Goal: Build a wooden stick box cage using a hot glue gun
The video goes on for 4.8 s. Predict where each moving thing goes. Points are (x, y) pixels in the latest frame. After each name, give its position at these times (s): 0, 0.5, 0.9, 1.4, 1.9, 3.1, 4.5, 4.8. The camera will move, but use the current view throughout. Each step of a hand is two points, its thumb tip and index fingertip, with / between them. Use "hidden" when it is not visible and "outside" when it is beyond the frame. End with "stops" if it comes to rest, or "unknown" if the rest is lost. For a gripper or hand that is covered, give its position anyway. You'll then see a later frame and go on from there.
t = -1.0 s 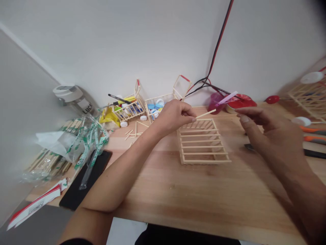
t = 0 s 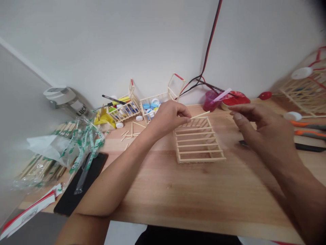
short wooden stick: (199, 116) (200, 119) (199, 119) (199, 119) (199, 120) (198, 120) (180, 121) (182, 121)
left hand: (189, 120)/(190, 122) (187, 121)/(191, 123) (186, 121)/(193, 125) (185, 121)/(191, 125) (186, 120)/(192, 125) (188, 114)/(190, 118) (162, 122)/(168, 123) (165, 123)/(171, 123)
right hand: (235, 116)/(229, 109) (234, 115)/(228, 110) (233, 115)/(227, 110) (232, 116)/(227, 110) (231, 116)/(225, 112) (231, 118)/(221, 110) (191, 123)/(192, 123) (192, 123)/(194, 124)

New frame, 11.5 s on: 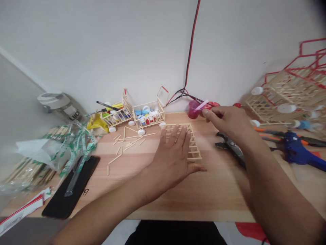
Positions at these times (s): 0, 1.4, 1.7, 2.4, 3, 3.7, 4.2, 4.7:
left hand: (207, 169)/(190, 133) (10, 209)/(25, 198) (27, 201)/(33, 188) unknown

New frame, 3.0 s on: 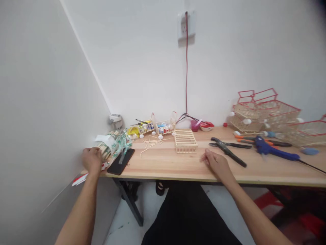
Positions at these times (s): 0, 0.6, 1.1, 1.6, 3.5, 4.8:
white paper tissue: (105, 140) (105, 140) (105, 140) (105, 140) hidden (129, 154)
left hand: (101, 149)/(99, 149) (103, 154)/(101, 153) (104, 157)/(103, 154) (105, 157)/(107, 157) unknown
right hand: (207, 150)/(205, 161) (207, 152)/(207, 162) (207, 152)/(206, 162) (206, 153)/(205, 162) (206, 152)/(205, 162) (147, 155)/(148, 154)

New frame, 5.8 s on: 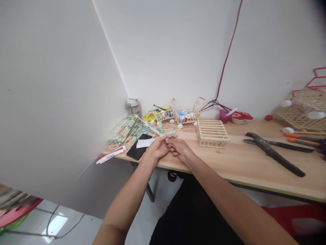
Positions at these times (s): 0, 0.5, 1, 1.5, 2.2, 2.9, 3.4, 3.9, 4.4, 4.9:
long thin bamboo skewer: (155, 132) (164, 139) (178, 153) (181, 141) (166, 138) (154, 133) (133, 115) (122, 105) (111, 109) (92, 84)
pair of disposable chopsticks: (166, 141) (172, 145) (189, 161) (186, 151) (162, 136) (143, 134) (125, 115) (112, 101) (110, 117) (82, 80)
white paper tissue: (145, 143) (157, 132) (146, 131) (137, 131) (132, 136) stops
red and white chopstick packet: (111, 154) (111, 154) (111, 154) (105, 160) (115, 152) stops
left hand: (169, 136)/(175, 135) (155, 125)/(158, 123) unknown

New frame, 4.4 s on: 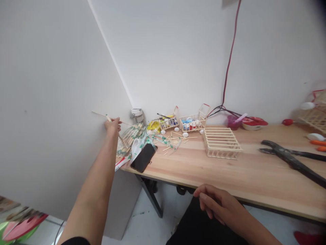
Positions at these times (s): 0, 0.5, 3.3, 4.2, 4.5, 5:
long thin bamboo skewer: (116, 120) (98, 99) (126, 116) stops
pair of disposable chopsticks: (115, 129) (89, 96) (120, 110) (180, 151) (178, 152) (204, 199)
left hand: (119, 115)/(117, 117) (93, 90)/(97, 96) (127, 108)/(127, 112) (178, 135)/(182, 150) (185, 147)/(184, 161) (210, 208)/(199, 218)
right hand: (197, 194)/(194, 199) (195, 199)/(193, 204) (191, 206)/(192, 215) (189, 169)/(191, 182) (189, 173)/(197, 186) (207, 183)/(218, 203)

